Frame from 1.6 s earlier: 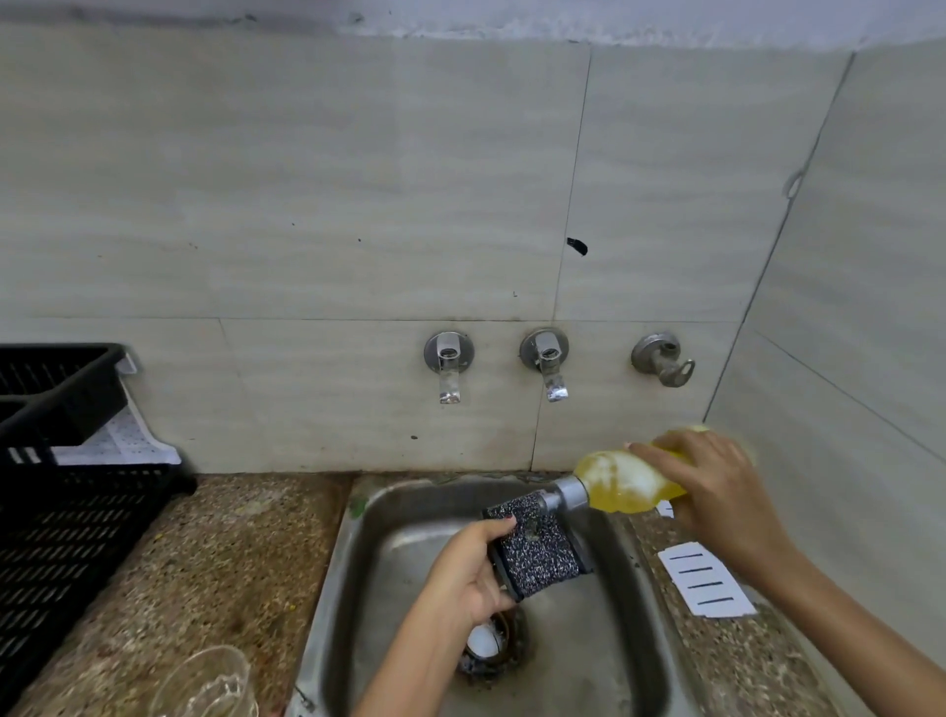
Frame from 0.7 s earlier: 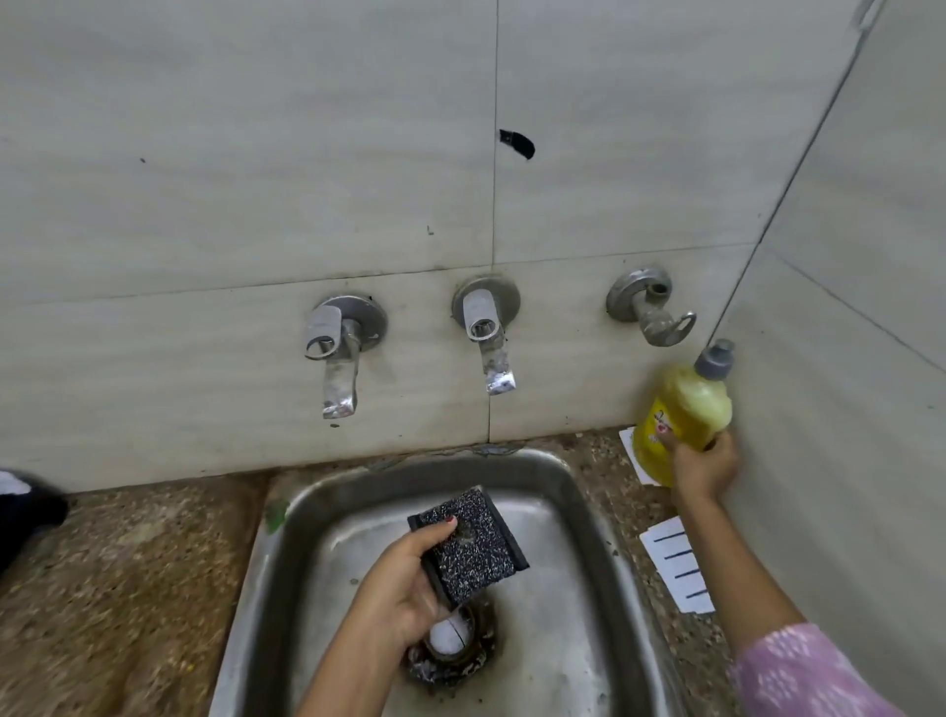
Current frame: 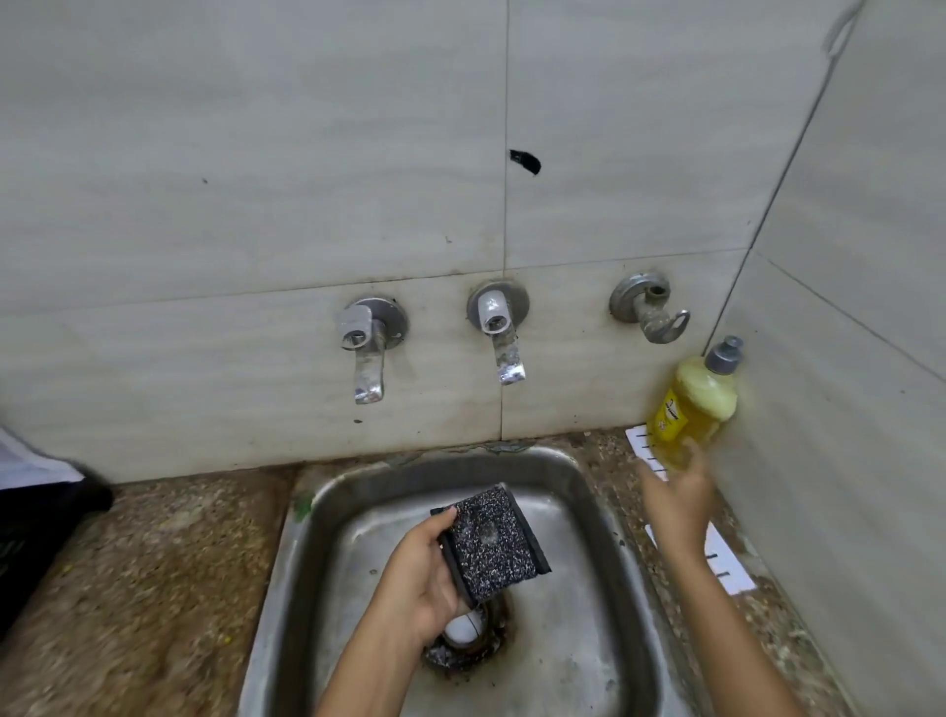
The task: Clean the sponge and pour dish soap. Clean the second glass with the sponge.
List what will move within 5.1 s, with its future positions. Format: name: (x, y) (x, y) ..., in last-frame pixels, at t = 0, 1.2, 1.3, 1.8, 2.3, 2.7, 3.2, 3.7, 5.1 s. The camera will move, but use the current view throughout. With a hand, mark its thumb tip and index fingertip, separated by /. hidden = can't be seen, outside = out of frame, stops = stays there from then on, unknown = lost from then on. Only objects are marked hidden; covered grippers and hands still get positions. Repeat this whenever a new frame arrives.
black speckled sponge: (492, 544) outside outside (233, 692) (348, 684) (431, 679) (527, 676) (490, 622) (531, 563)
clear glass cup with handle: outside outside outside outside outside (219, 628) (354, 623) (463, 618) (498, 584)
left hand: (464, 515)/(488, 518) outside outside outside outside (257, 665)/(223, 656) (364, 632)/outside (460, 620)/(442, 676) (565, 670)/(517, 629)
right hand: (636, 453)/(669, 435) outside/(373, 665) outside/(362, 655) (212, 679)/(243, 631) unknown

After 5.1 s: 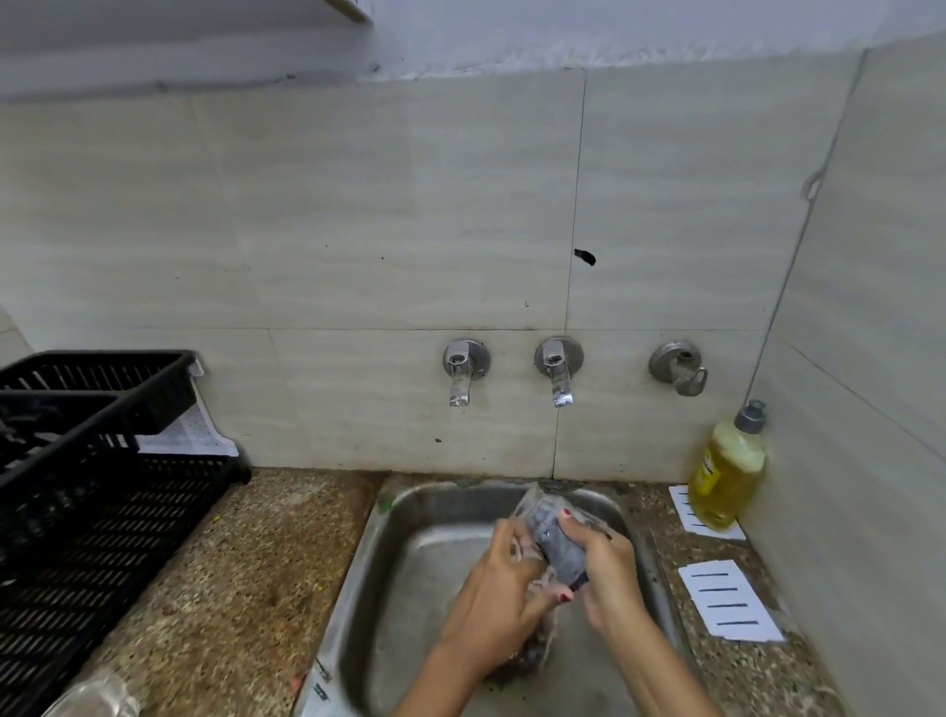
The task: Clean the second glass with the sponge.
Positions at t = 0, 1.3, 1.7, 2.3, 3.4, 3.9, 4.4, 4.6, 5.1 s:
black speckled sponge: (563, 543) (520, 528) (520, 544) (510, 548) (533, 529) (541, 523) (535, 547) (532, 541) (531, 530)
clear glass cup with handle: (535, 529) (491, 525) (496, 533) (504, 517) (515, 526) (520, 516) (511, 522) (513, 520) (512, 504)
left hand: (576, 587)/(547, 587) (491, 479)/(540, 513) (518, 508)/(530, 515) (494, 481)/(530, 505) (536, 510)/(533, 485) (537, 468)/(566, 508) (549, 527)/(550, 511) (537, 501)/(561, 520) (535, 491)/(537, 503)
right hand: (552, 522)/(546, 521) (512, 524)/(499, 515) (517, 537)/(504, 517) (499, 553)/(470, 519) (528, 521)/(517, 497) (532, 526)/(524, 536) (509, 524)/(510, 539) (510, 511)/(509, 511) (516, 535)/(499, 545)

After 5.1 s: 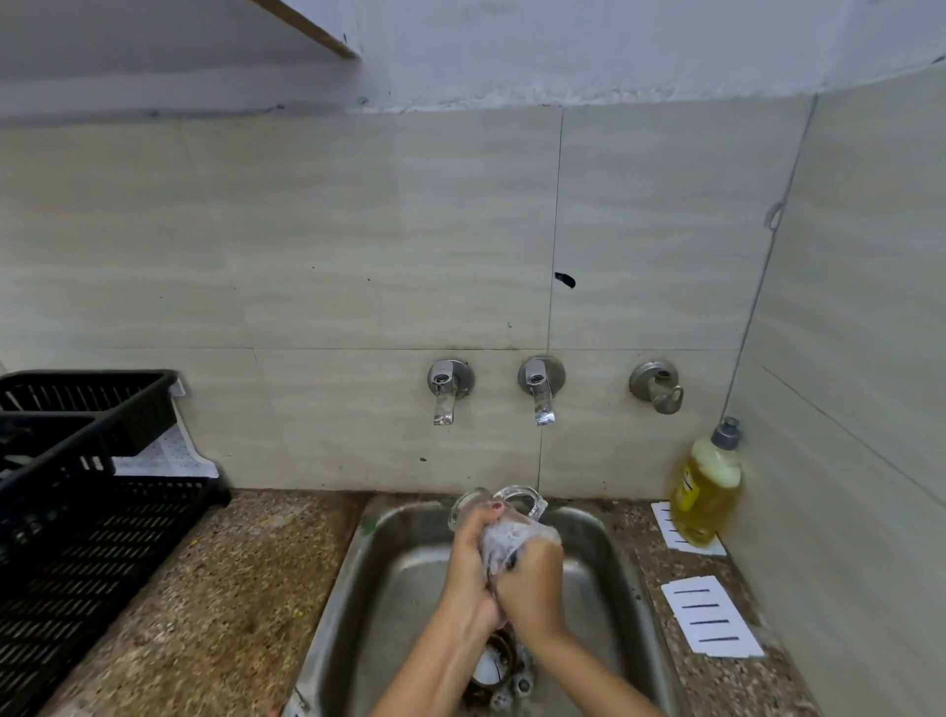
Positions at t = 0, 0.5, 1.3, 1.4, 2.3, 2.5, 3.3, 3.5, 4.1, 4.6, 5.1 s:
black speckled sponge: (513, 547) (510, 546) (534, 544) (517, 541) (522, 548) (516, 554) (504, 556) (508, 560) (569, 531) (528, 568) (550, 554)
clear glass cup with handle: (494, 520) (485, 537) (500, 535) (497, 539) (511, 532) (500, 526) (492, 533) (494, 542) (478, 559) (479, 570) (505, 562)
left hand: (517, 507)/(520, 519) (459, 479)/(522, 512) (518, 510)/(524, 518) (503, 484)/(537, 519) (514, 493)/(546, 518) (511, 498)/(531, 510) (494, 493)/(536, 512) (518, 519)/(542, 524) (467, 490)/(498, 535) (494, 509)/(480, 520) (542, 537)/(520, 524)
right hand: (498, 552)/(481, 563) (520, 544)/(510, 552) (535, 539)/(520, 543) (516, 539)/(505, 546) (513, 535)/(496, 536) (502, 554)/(482, 534) (508, 571)/(489, 537) (508, 529)/(489, 527) (561, 500)/(561, 524) (513, 568)/(504, 511) (550, 567)/(538, 532)

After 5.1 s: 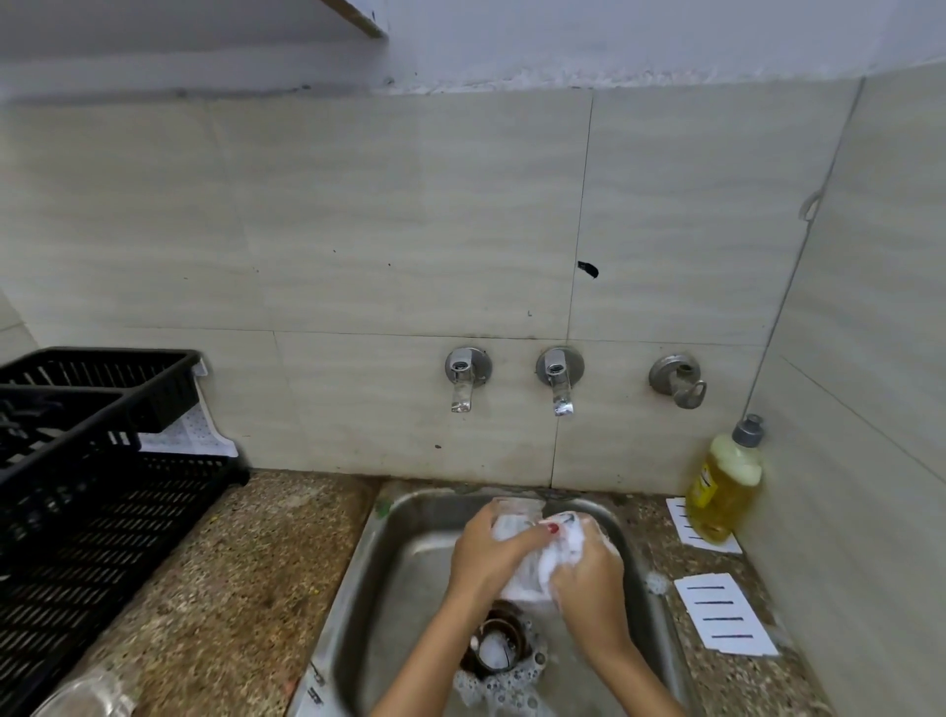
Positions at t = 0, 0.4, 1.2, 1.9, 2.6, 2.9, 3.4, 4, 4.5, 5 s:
black speckled sponge: (566, 544) (564, 540) (586, 526) (569, 513) (579, 524) (580, 544) (581, 579) (571, 577) (575, 561) (583, 539)
clear glass cup with handle: (522, 550) (522, 546) (540, 536) (534, 539) (539, 529) (542, 531) (536, 548) (530, 535) (534, 530) (533, 554)
left hand: (559, 526)/(537, 513) (565, 527)/(554, 514) (510, 497)/(555, 509) (526, 496)/(538, 517) (523, 490)/(542, 535) (529, 483)/(550, 539) (562, 543)/(538, 583) (571, 533)/(533, 582) (559, 528)/(544, 579) (536, 529)/(550, 548)
right hand: (565, 558)/(554, 522) (557, 511)/(536, 521) (578, 504)/(582, 547) (527, 516)/(537, 469) (578, 510)/(564, 490) (577, 536)/(555, 522) (570, 532)/(550, 550) (573, 541)/(546, 543) (579, 532)/(557, 522) (571, 516)/(556, 503)

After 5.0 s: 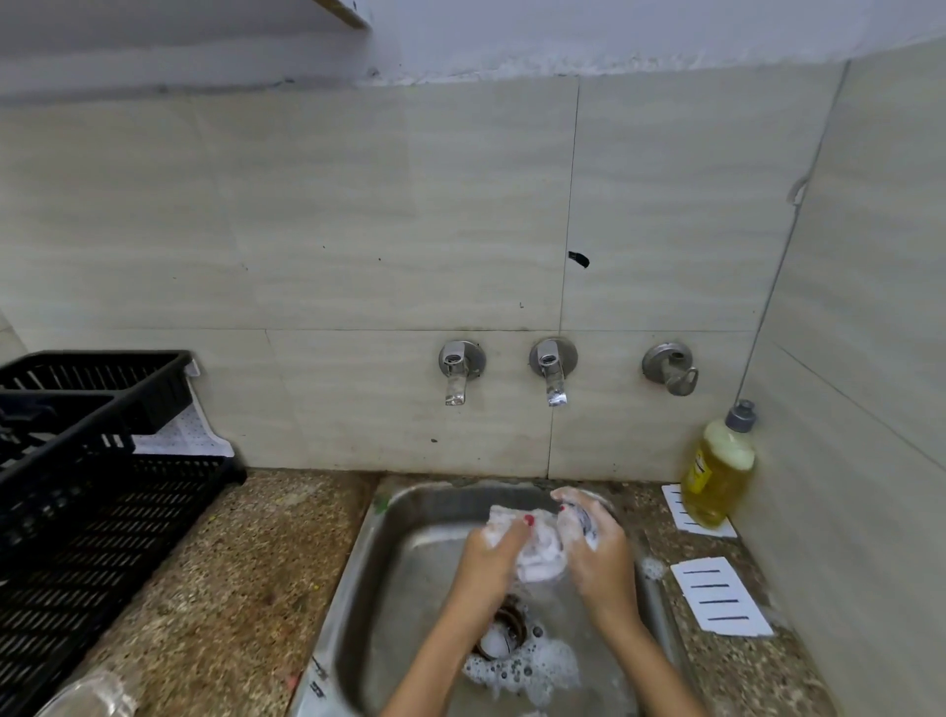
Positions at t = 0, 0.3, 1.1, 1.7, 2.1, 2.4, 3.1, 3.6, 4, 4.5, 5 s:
black speckled sponge: (578, 526) (567, 562) (555, 553) (538, 537) (571, 520) (564, 567) (580, 517) (569, 513) (569, 498) (580, 487) (523, 552)
clear glass cup with handle: (529, 543) (526, 549) (524, 583) (514, 576) (528, 574) (520, 553) (530, 550) (533, 572) (536, 555) (520, 559) (501, 566)
left hand: (532, 518)/(546, 537) (551, 537)/(537, 580) (545, 540)/(560, 553) (518, 528)/(535, 543) (527, 523)/(531, 532) (517, 503)/(515, 542) (564, 523)/(547, 518) (551, 620)/(559, 548) (578, 587)/(571, 562) (543, 601)/(538, 561) (521, 619)/(535, 555)
right hand: (566, 504)/(551, 492) (561, 527)/(543, 526) (542, 542)/(526, 525) (537, 529)/(512, 512) (584, 486)/(569, 524) (542, 506)/(518, 536) (552, 509)/(545, 502) (592, 495)/(567, 480) (571, 463)/(573, 516) (608, 451)/(584, 440) (508, 572)/(480, 545)

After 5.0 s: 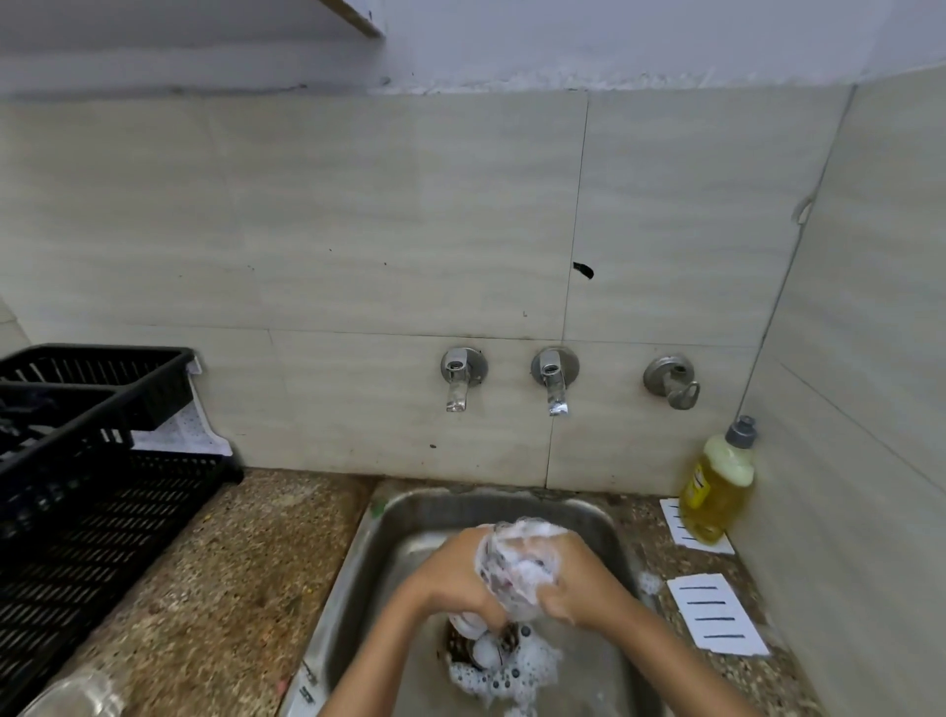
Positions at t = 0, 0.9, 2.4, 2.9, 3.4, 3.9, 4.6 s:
black speckled sponge: (520, 562) (537, 598) (520, 599) (524, 577) (531, 586) (528, 588) (545, 582)
clear glass cup with handle: (498, 575) (517, 595) (507, 565) (511, 554) (515, 562) (504, 565) (520, 555)
left hand: (517, 630)/(532, 565) (515, 618)/(518, 586) (520, 550)/(538, 552) (515, 522)/(529, 531) (525, 532)/(544, 543) (531, 557)/(549, 551) (545, 521)/(562, 541)
right hand: (505, 582)/(477, 553) (506, 585)/(509, 585) (515, 575)/(500, 563) (505, 586)/(487, 569) (524, 558)/(506, 545) (506, 599)/(498, 558) (522, 592)/(518, 601)

